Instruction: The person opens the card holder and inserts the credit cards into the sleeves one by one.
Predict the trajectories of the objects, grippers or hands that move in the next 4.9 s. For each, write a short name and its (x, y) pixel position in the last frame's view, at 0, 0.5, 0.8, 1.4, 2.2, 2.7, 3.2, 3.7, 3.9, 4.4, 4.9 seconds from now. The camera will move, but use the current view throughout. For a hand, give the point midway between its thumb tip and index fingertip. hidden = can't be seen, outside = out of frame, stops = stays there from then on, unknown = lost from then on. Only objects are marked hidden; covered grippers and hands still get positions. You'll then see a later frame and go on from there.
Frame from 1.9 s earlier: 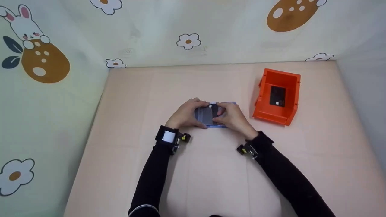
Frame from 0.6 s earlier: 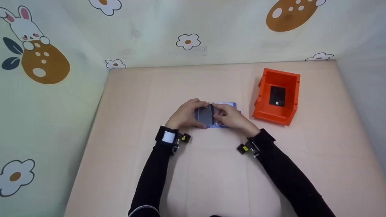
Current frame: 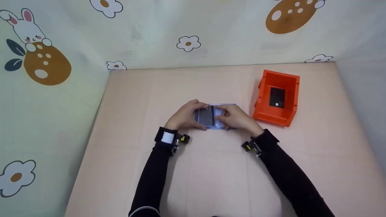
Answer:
black credit card: (277, 98) (277, 98) (277, 94) (269, 95) (272, 86) (271, 87) (269, 88) (258, 94) (254, 95) (230, 107) (213, 104)
left hand: (206, 120) (206, 120) (206, 120) (206, 120) (206, 120) (206, 119) (206, 119) (206, 120) (207, 118) (220, 109) (208, 107)
right hand: (213, 114) (268, 89) (265, 96) (263, 92) (271, 86) (267, 76) (268, 77) (255, 84) (250, 86) (228, 99) (223, 104)

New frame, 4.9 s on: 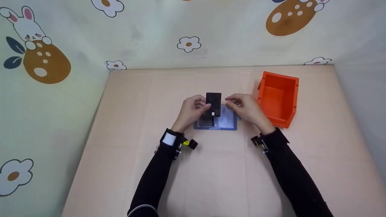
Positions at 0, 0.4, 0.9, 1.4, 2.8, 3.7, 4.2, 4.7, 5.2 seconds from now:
black credit card: (206, 121) (206, 121) (206, 121) (206, 121) (206, 121) (206, 121) (206, 121) (206, 121) (215, 116)
black credit card: (213, 105) (208, 106) (209, 111) (211, 111) (224, 116) stops
left hand: (207, 107) (202, 108) (202, 112) (204, 113) (218, 117) (217, 118) (202, 109) (198, 111) (203, 107)
right hand: (223, 105) (222, 118) (226, 119) stops

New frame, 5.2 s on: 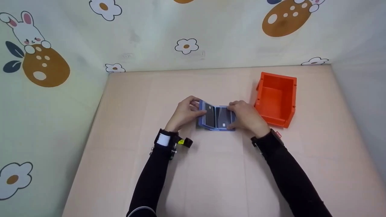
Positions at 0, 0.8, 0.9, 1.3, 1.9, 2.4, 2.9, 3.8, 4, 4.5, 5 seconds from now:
blue card holder: (215, 117) (224, 116) stops
left hand: (201, 108) (218, 116) (219, 117) (222, 121) (222, 118) stops
right hand: (224, 120) (230, 115) (231, 115) (232, 115) (235, 116) (236, 117) (230, 116) (224, 116) stops

